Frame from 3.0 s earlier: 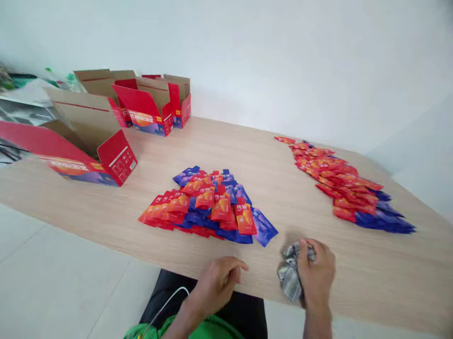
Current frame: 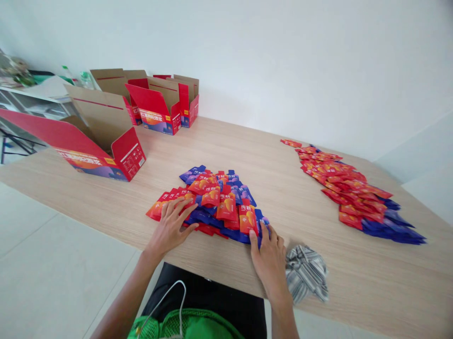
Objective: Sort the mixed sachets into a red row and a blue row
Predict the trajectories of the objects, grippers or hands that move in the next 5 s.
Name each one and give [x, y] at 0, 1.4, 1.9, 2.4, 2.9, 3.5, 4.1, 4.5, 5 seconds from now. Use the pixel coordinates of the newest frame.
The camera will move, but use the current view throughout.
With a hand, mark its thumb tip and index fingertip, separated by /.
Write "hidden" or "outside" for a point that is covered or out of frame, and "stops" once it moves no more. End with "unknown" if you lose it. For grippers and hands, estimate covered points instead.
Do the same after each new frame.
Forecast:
bunch of red and blue sachets: [234, 205] [236, 206] [236, 206] [239, 207] [242, 207] [243, 206] [248, 206] [251, 207] [252, 203]
red sachet: [211, 195] [210, 193] [214, 192] [218, 193] [223, 193] [226, 193] [233, 196] [242, 197] [242, 192]
left hand: [196, 221]/[198, 205] [176, 211]/[178, 197] [177, 212]/[180, 197] [178, 213]/[179, 198] [178, 213]/[178, 197] [185, 222]/[189, 213] [195, 229]/[202, 223] [205, 232]/[214, 226] [214, 237]/[227, 227]
right hand: [253, 231]/[261, 223] [196, 226]/[196, 207] [182, 224]/[185, 203] [191, 225]/[192, 208] [198, 223]/[200, 207] [192, 227]/[192, 205] [205, 221]/[200, 208] [215, 224]/[212, 210] [226, 231]/[222, 216]

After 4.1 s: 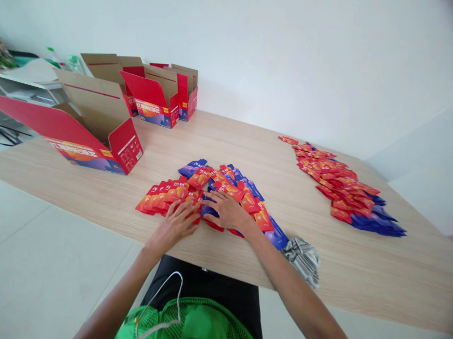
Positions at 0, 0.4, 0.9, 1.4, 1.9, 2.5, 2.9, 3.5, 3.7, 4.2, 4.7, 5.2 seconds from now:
bunch of red and blue sachets: [246, 201] [251, 201] [253, 198] [255, 196] [256, 196] [258, 196] [260, 195] [257, 193] stops
red sachet: [232, 191] [241, 192] [241, 188] [243, 184] [244, 184] [244, 182] stops
left hand: [194, 222]/[201, 217] [204, 226]/[213, 220] [213, 231]/[225, 221] [226, 233]/[237, 219] [227, 231]/[229, 220] [220, 228]/[226, 218] [216, 228]/[221, 220] [215, 228]/[221, 219] [215, 228]/[220, 214] stops
right hand: [204, 216]/[199, 202] [214, 218]/[211, 204] [224, 225]/[221, 210] [235, 213]/[230, 208] [229, 231]/[224, 211] [239, 224]/[229, 212] [244, 222]/[236, 211] [248, 220]/[240, 210] [243, 219]/[238, 209] [204, 192]/[203, 179] [193, 185]/[189, 172] [205, 174]/[205, 163]

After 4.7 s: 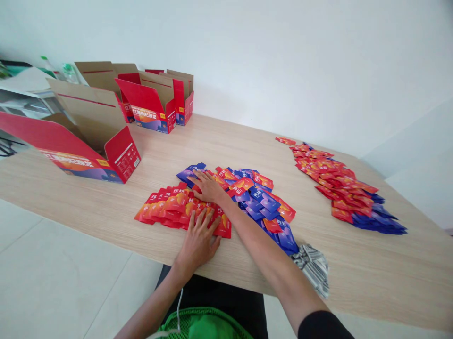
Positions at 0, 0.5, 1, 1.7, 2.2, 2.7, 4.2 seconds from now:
bunch of red and blue sachets: [258, 200] [257, 197] [257, 194] [266, 189] [270, 183] [270, 186] [270, 186]
red sachet: [242, 186] [242, 186] [242, 186] [244, 176] [240, 169] hidden [254, 167]
left hand: [217, 234]/[220, 219] [218, 234]/[220, 218] [217, 233]/[220, 218] [216, 233]/[220, 217] [216, 232]/[220, 217] [215, 233]/[220, 218] [196, 225]/[185, 203]
right hand: [193, 191]/[189, 177] [205, 179]/[204, 168] [232, 222]/[228, 202] [246, 210]/[242, 200] [249, 193]/[248, 192] unknown

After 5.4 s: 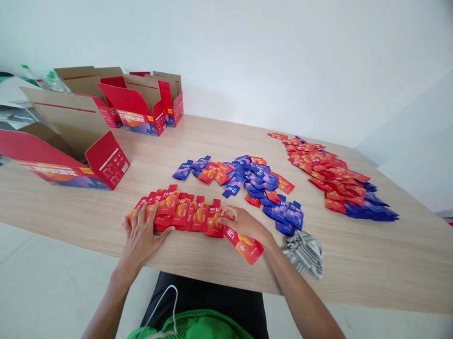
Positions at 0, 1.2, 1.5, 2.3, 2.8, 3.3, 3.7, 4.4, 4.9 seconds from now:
bunch of red sachets: [175, 211] [193, 196] [196, 189] [185, 179] stops
red sachet: [244, 243] [222, 248] [223, 233] [216, 219] [181, 218] [166, 217] stops
red sachet: hidden hidden hidden hidden hidden hidden hidden [206, 180] [191, 220]
left hand: [170, 222]/[156, 203] [193, 214]/[181, 192] [196, 204]/[186, 185] [210, 241]/[214, 216] [178, 238]/[186, 219] [169, 233]/[173, 218] [171, 234]/[172, 223] [170, 233]/[171, 218] [168, 236]/[172, 218]
right hand: [218, 218]/[221, 217] [205, 218]/[215, 202] [211, 205]/[221, 192] [218, 194]/[213, 192] [192, 206]/[190, 196] [199, 185]/[196, 185] [197, 178]/[195, 171] [204, 181]/[197, 177] [190, 238]/[189, 238]

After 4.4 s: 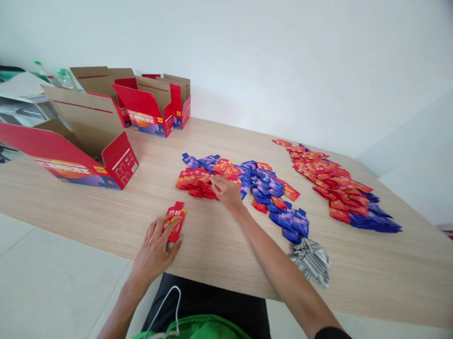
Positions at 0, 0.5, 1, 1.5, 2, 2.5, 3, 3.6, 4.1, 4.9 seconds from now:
red sachet: [214, 184] [199, 223] [192, 221] stops
red sachet: hidden hidden hidden hidden hidden [209, 183] [209, 208] [210, 232] [206, 225] [207, 224]
right hand: [213, 184]/[206, 180] [199, 241]/[197, 241] [188, 243]/[187, 237] [180, 246]/[181, 235] [198, 188]/[200, 176] [205, 179]/[199, 176] [220, 217]/[213, 212] [212, 253]/[207, 244] [200, 245]/[206, 216] [203, 233]/[208, 214]

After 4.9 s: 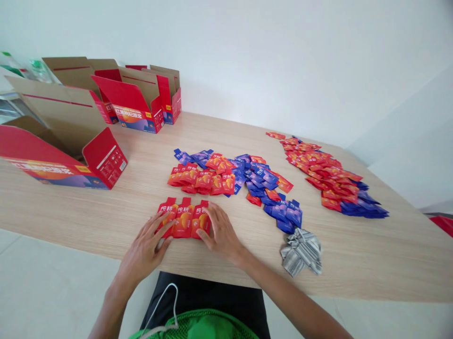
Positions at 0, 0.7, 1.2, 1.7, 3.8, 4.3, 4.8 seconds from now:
red sachet: [215, 185] [212, 183] [215, 184] [217, 194] [216, 221] stops
red sachet: [228, 184] [228, 184] [228, 184] [228, 184] hidden [221, 184] [172, 216]
left hand: [171, 238]/[175, 220] [169, 237]/[174, 219] [169, 237]/[176, 222] [169, 237]/[178, 221] [169, 236]/[177, 221] [169, 236]/[170, 214] [163, 236]/[165, 212]
right hand: [197, 230]/[201, 209] [206, 179]/[214, 181] [210, 176]/[209, 182] [221, 189]/[225, 197] unknown

